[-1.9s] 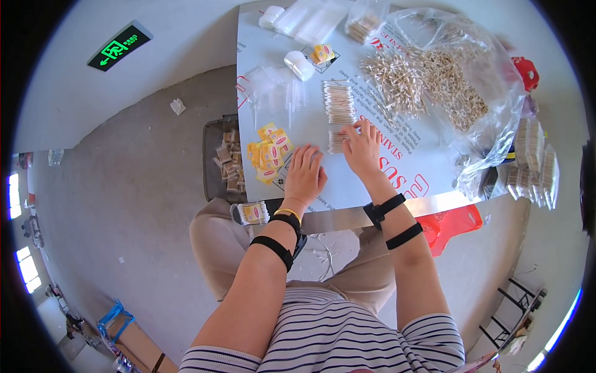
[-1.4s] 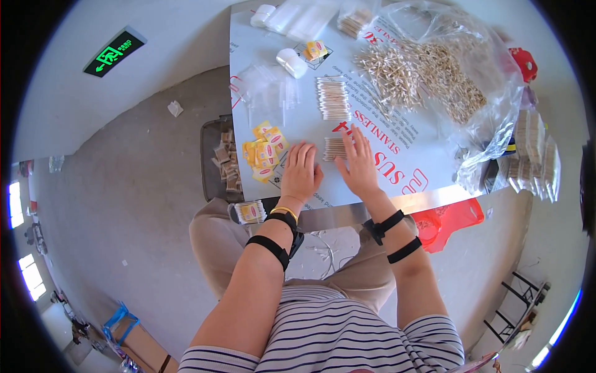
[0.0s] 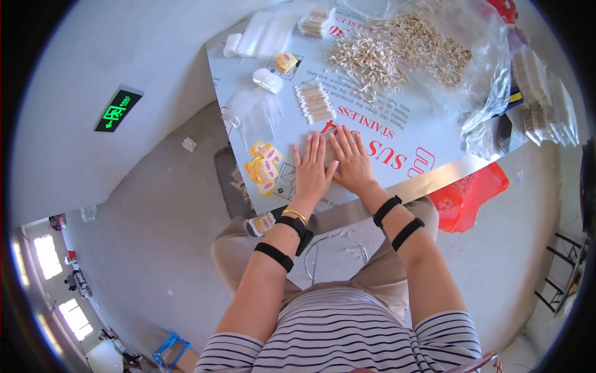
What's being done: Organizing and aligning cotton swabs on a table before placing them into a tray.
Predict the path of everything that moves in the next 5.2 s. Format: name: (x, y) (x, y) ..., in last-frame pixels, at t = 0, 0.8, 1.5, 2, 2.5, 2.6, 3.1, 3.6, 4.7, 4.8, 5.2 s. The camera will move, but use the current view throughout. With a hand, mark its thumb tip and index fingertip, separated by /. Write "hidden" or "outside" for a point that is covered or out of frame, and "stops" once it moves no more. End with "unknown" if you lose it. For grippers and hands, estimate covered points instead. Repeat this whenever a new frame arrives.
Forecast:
first bunch of cotton swabs: (330, 154) (293, 210) (276, 217) (285, 214) (277, 217) hidden hidden hidden hidden hidden hidden
right hand: (327, 164)/(332, 132) (299, 221)/(297, 192) (285, 226)/(278, 202) (287, 228)/(288, 197) (282, 229)/(281, 200) (289, 221)/(287, 195) (336, 148)/(333, 127) (330, 136)/(323, 118) (326, 119)/(321, 111) stops

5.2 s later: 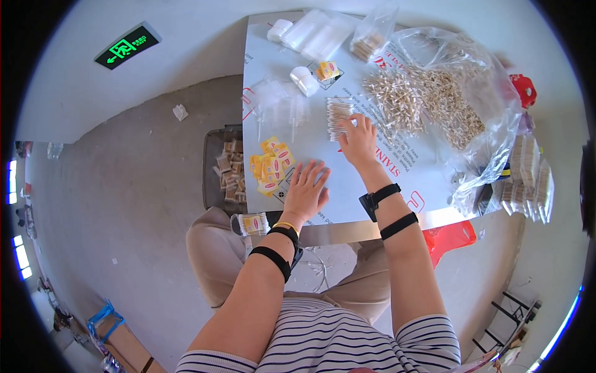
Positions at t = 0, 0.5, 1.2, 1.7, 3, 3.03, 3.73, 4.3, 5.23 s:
second bunch of cotton swabs: (339, 130) (339, 130) (338, 133) (339, 136) (350, 161) (349, 161) (350, 161) (347, 166) (292, 212)
right hand: (345, 135)/(340, 126) (346, 132)/(341, 123) (347, 131)/(342, 125) (345, 127)/(339, 122) (351, 173)/(360, 144) (349, 173)/(358, 144) (335, 171)/(344, 144) (333, 173)/(343, 142) (291, 213)/(296, 187)

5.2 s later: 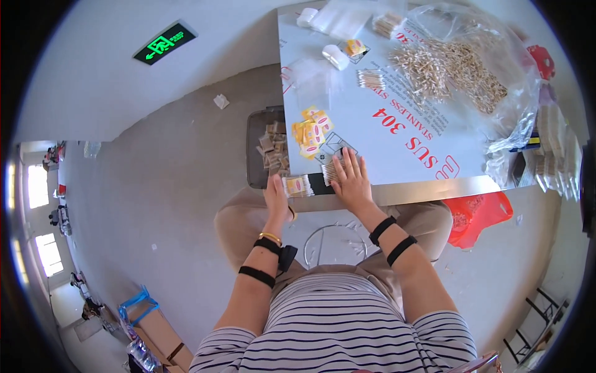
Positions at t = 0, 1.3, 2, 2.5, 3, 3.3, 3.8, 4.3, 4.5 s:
second bunch of cotton swabs: (332, 173) (317, 183) (316, 182) (315, 182) (307, 184) hidden hidden hidden hidden
left hand: (277, 176)/(278, 176) (281, 169)/(287, 180) (282, 169)/(287, 177) (280, 173)/(284, 179) (283, 175)/(289, 178) (279, 173)/(287, 178) (285, 171)/(289, 171) (283, 173)/(285, 174) (295, 178)/(290, 175)
right hand: (332, 180)/(335, 154) (319, 194)/(318, 168) (316, 194)/(316, 170) (316, 196)/(326, 168) (306, 197)/(314, 170) (309, 199)/(317, 170) (307, 201)/(317, 171) (314, 198)/(319, 171) (324, 193)/(324, 171)

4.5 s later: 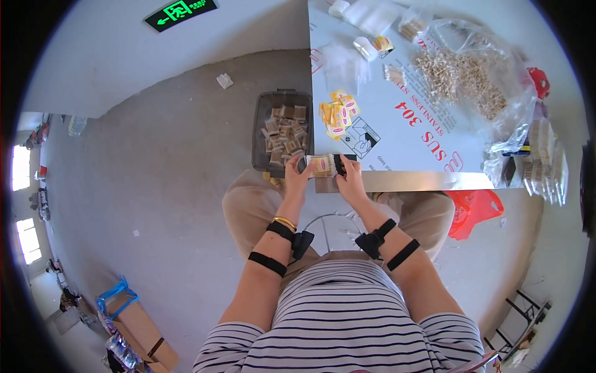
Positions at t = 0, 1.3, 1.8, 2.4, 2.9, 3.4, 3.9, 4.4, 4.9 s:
small clear swab bag with yellow label: (321, 166) (305, 166) (290, 167) (296, 195) (336, 227) (352, 251) (358, 238) (368, 256) (374, 254)
left hand: (309, 160)/(301, 158) (306, 161)/(304, 160) (293, 162)/(290, 160) (305, 199)/(295, 180) (345, 225)/(347, 212) (360, 243)/(365, 229) (370, 233)/(368, 218) (369, 245)/(374, 233) (373, 251)/(379, 231)
right hand: (337, 177)/(338, 155) (324, 166)/(316, 162) (311, 165)/(303, 159) (312, 189)/(313, 184) (352, 233)/(347, 225) (367, 255)/(362, 255) (375, 238)/(374, 236) (374, 261)/(376, 257) (391, 265)/(395, 269)

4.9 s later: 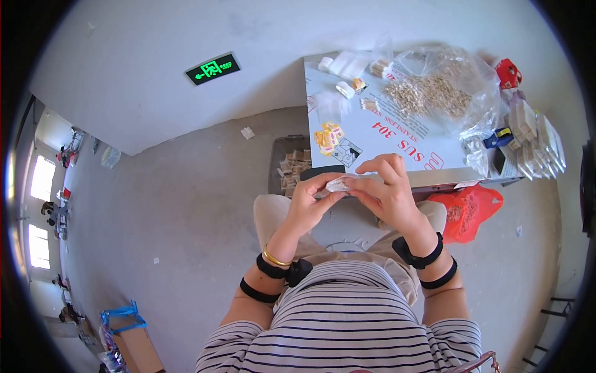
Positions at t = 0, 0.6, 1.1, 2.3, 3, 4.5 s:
small clear swab bag with yellow label: (339, 186) (344, 194) (349, 202) (351, 187) (349, 183) (347, 188)
left hand: (343, 193)/(344, 177) (345, 201)/(349, 183) (349, 210)/(356, 189) (354, 191)/(352, 177) (344, 171)/(345, 170) (347, 184)/(344, 185)
right hand: (354, 192)/(349, 181) (362, 205)/(358, 195) (371, 207)/(365, 195) (368, 180)/(368, 178) (362, 176)/(362, 175) (354, 185)/(360, 185)

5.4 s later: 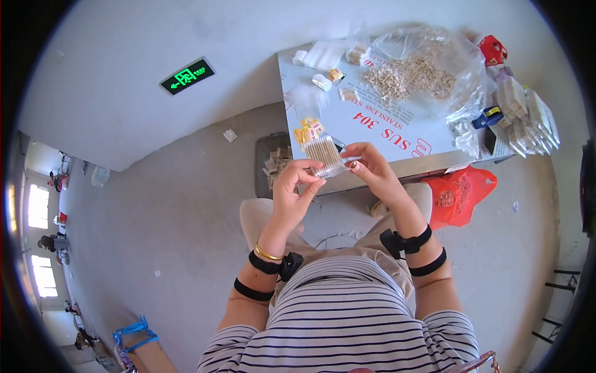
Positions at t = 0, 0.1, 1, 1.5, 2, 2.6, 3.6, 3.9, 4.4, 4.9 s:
small clear swab bag with yellow label: (324, 156) (331, 162) (339, 218) (338, 224) (332, 220) (286, 175) hidden hidden hidden hidden
empty clear plastic bag: hidden hidden hidden hidden hidden hidden hidden (315, 107) (317, 109) (312, 127)
left hand: (323, 181)/(315, 181) (332, 195)/(325, 191) (350, 220)/(344, 183) (350, 225)/(346, 193) (345, 221)/(332, 186) (267, 174)/(268, 167) (322, 139)/(317, 136) (332, 138)/(326, 121) (332, 134)/(322, 117) (313, 120)/(311, 118)
right hand: (347, 165)/(344, 160) (345, 173)/(338, 169) (346, 205)/(339, 189) (345, 208)/(337, 193) (340, 209)/(333, 194) (352, 166)/(347, 162) (366, 157)/(362, 155) (367, 154)/(363, 153) (365, 163)/(362, 163) (359, 157)/(356, 155)

